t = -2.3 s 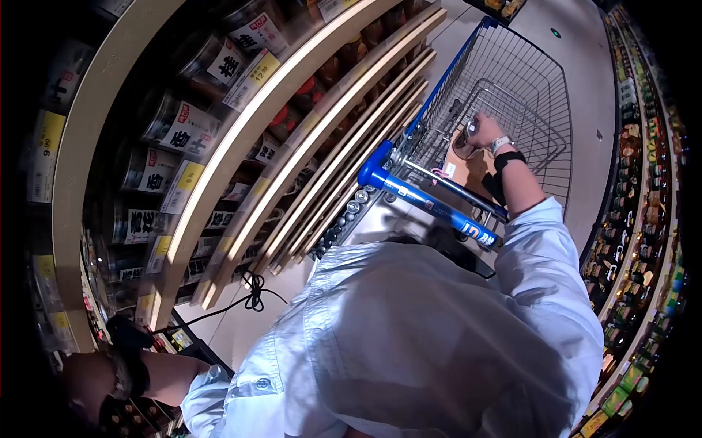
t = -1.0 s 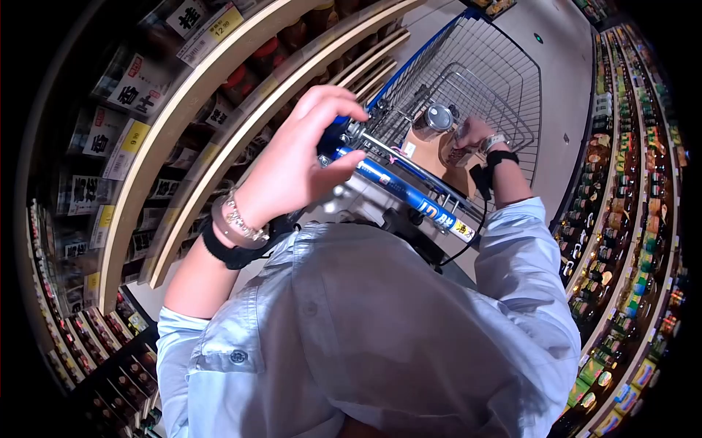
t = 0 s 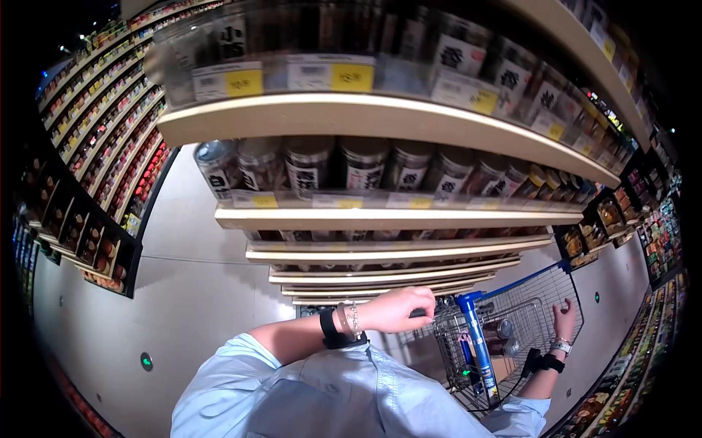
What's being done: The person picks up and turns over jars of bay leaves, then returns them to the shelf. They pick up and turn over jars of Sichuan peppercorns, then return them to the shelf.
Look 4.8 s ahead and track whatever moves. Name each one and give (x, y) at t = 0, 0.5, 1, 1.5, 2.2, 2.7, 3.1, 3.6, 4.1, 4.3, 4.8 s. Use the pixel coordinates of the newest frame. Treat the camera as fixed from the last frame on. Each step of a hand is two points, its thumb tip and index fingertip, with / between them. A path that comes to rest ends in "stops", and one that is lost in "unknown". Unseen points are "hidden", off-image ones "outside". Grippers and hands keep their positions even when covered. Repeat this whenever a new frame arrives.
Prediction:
clear jar of Sichuan peppercorns: hidden (385, 34) (385, 34) (390, 35) (374, 25) (266, 227) (262, 244) (262, 271) (258, 275) (261, 278) (253, 279)
clear jar of Sichuan peppercorns: hidden hidden hidden hidden hidden hidden hidden hidden hidden (318, 27) outside
left hand: (427, 321)/(424, 316) (329, 302)/(347, 308) (295, 299)/(316, 292) (295, 299)/(315, 292) (288, 290)/(307, 283) (231, 271)/(197, 190) (256, 275)/(245, 203) (245, 286)/(250, 216) (243, 287)/(247, 222) (246, 288)/(254, 224) (252, 268)/(243, 220)
right hand: (551, 305)/(563, 297) (403, 61)/(389, 26) (351, 15)/outside (349, 18)/outside (324, 14)/outside (190, 254)/(181, 140) (288, 22)/outside (326, 17)/(337, 8) (321, 10)/outside (327, 8)/outside (318, 22)/outside

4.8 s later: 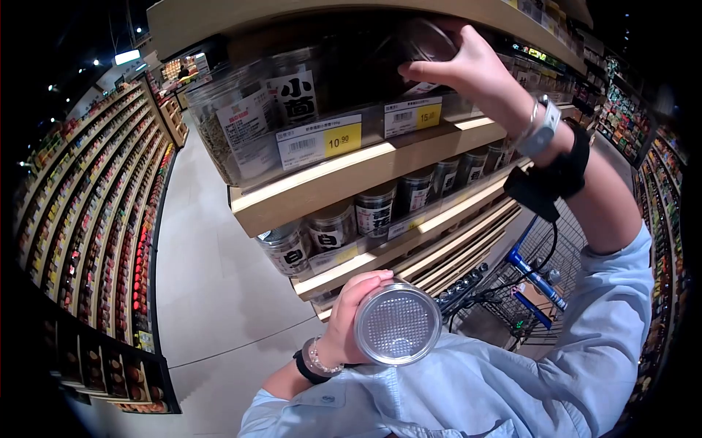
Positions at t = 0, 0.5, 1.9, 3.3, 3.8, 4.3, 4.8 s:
clear jar of Sichuan peppercorns: (394, 322) (444, 293) (563, 247) (543, 275) (543, 275) hidden hidden
clear jar of Sichuan peppercorns: (415, 53) (569, 170) hidden (563, 285) (563, 285) hidden hidden
left hand: (392, 313)/(378, 273) (461, 314)/(450, 251) (556, 267)/(557, 229) (530, 280)/(533, 265) (510, 308)/(514, 268) (508, 341)/(530, 328) (476, 321)/(500, 304)
right hand: (406, 72)/(427, 38) (580, 175)/(587, 138) (569, 258)/(565, 230) (573, 230)/(574, 214) (519, 112)/(507, 96) (335, 42)/(340, 35) (304, 49)/(311, 35)

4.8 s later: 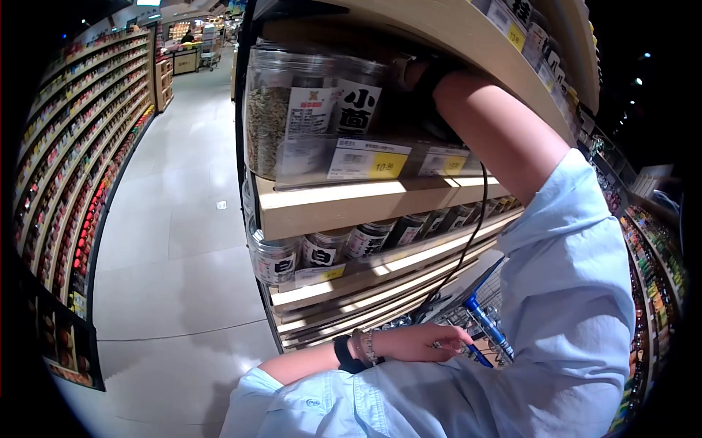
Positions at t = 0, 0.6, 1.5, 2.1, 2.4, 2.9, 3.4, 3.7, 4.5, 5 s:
clear jar of Sichuan peppercorns: hidden hidden hidden (465, 107) (522, 155) (394, 333) (339, 340) (307, 367) (266, 377) (275, 363)
left hand: (449, 354)/(472, 341) (438, 341)/(454, 330) (448, 369)/(466, 353) (445, 334)/(452, 314) (431, 322)/(437, 304) (398, 346)/(356, 282) (373, 360)/(320, 300) (345, 377)/(285, 330) (296, 395)/(239, 349) (303, 384)/(246, 334)
right hand: (352, 59)/(361, 48) (311, 50)/(319, 40) (372, 73)/(382, 60) (444, 124)/(478, 80) (508, 190)/(562, 135) (444, 346)/(427, 296) (466, 169)/(461, 155) (410, 82)/(406, 73) (344, 36)/(344, 33) (341, 35)/(339, 32)

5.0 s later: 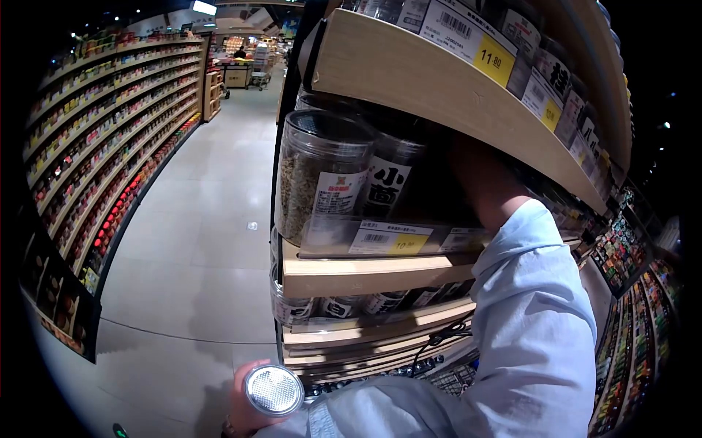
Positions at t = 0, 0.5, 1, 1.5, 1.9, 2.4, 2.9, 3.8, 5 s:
clear jar of Sichuan peppercorns: (273, 392) (265, 390) (266, 390) (272, 401) (285, 411) (296, 406) (300, 404) hidden (297, 400)
left hand: (296, 416)/(252, 362) (296, 416)/(252, 361) (297, 412)/(253, 361) (296, 423)/(262, 373) (302, 434)/(273, 381) (310, 431)/(287, 378) (315, 429)/(292, 376) unknown
right hand: (383, 87)/(382, 83) (393, 97)/(391, 92) (397, 104)/(395, 97) (410, 120)/(407, 112) (411, 122)/(407, 113) (416, 142)/(421, 135) (419, 125)/(415, 107) (412, 130)/(407, 110) (442, 166)/(449, 116)

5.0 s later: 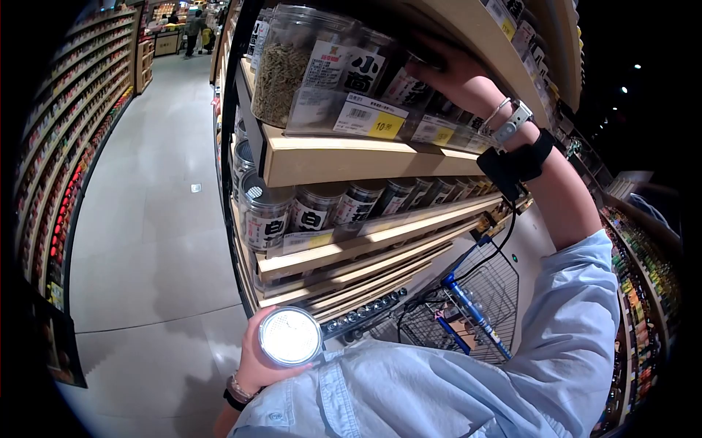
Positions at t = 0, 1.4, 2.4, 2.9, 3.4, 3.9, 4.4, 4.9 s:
clear jar of Sichuan peppercorns: (290, 337) (269, 315) (351, 373) (340, 374) (334, 371) (372, 347) (422, 334) (434, 333)
clear jar of Sichuan peppercorns: (410, 81) (428, 286) (337, 310) (321, 310) (315, 306) (384, 283) (439, 286) (447, 286)
clear jar of Sichuan peppercorns: hidden (453, 102) (453, 102) (446, 93) (482, 105) (516, 216) (511, 302) (475, 317)
left hand: (309, 365)/(274, 307) (312, 337)/(259, 294) (361, 329)/(325, 289) (346, 329)/(310, 294) (344, 325)/(305, 286) (398, 308)/(379, 268) (445, 305)/(436, 274) (455, 304)/(442, 277)
right hand: (408, 68)/(411, 30) (450, 309)/(437, 257) (470, 130)/(488, 111) (433, 86)/(463, 80) (456, 112)/(502, 115) (531, 230)/(539, 208) (511, 302)/(520, 290) (474, 324)/(480, 310)

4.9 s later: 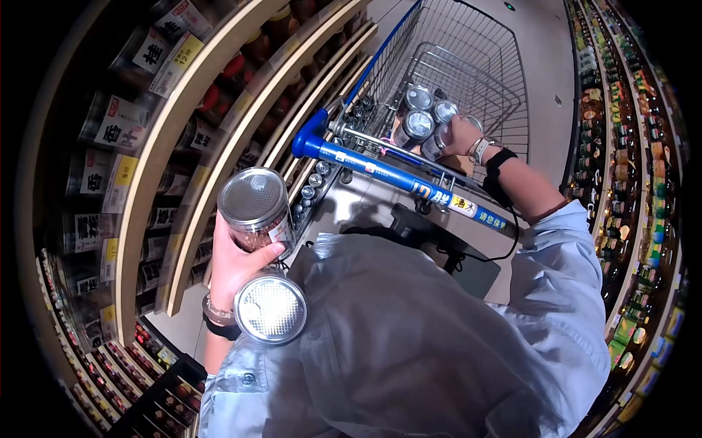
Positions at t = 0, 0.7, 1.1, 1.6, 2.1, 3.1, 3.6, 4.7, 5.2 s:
clear jar of Sichuan peppercorns: (271, 309) (311, 302) (331, 290) (487, 158) (463, 157) (433, 204) stops
clear jar of Sichuan peppercorns: (258, 211) (313, 197) (316, 183) (263, 191) (261, 204) (175, 234) (228, 269) (198, 254) (201, 258)
left hand: (286, 242)/(251, 188) (336, 236)/(305, 167) (338, 214)/(303, 157) (289, 214)/(251, 172) (287, 228)/(248, 186) (205, 259)/(154, 204) (260, 280)/(201, 224) (221, 276)/(170, 237) (210, 292)/(169, 242)
right hand: (446, 151)/(452, 119) (360, 311)/(302, 282) (364, 303)/(311, 266) (491, 156)/(495, 133) (469, 166)/(470, 133) (470, 169)/(460, 113) (227, 277)/(201, 228) (203, 256)/(190, 191) (203, 247)/(187, 197)

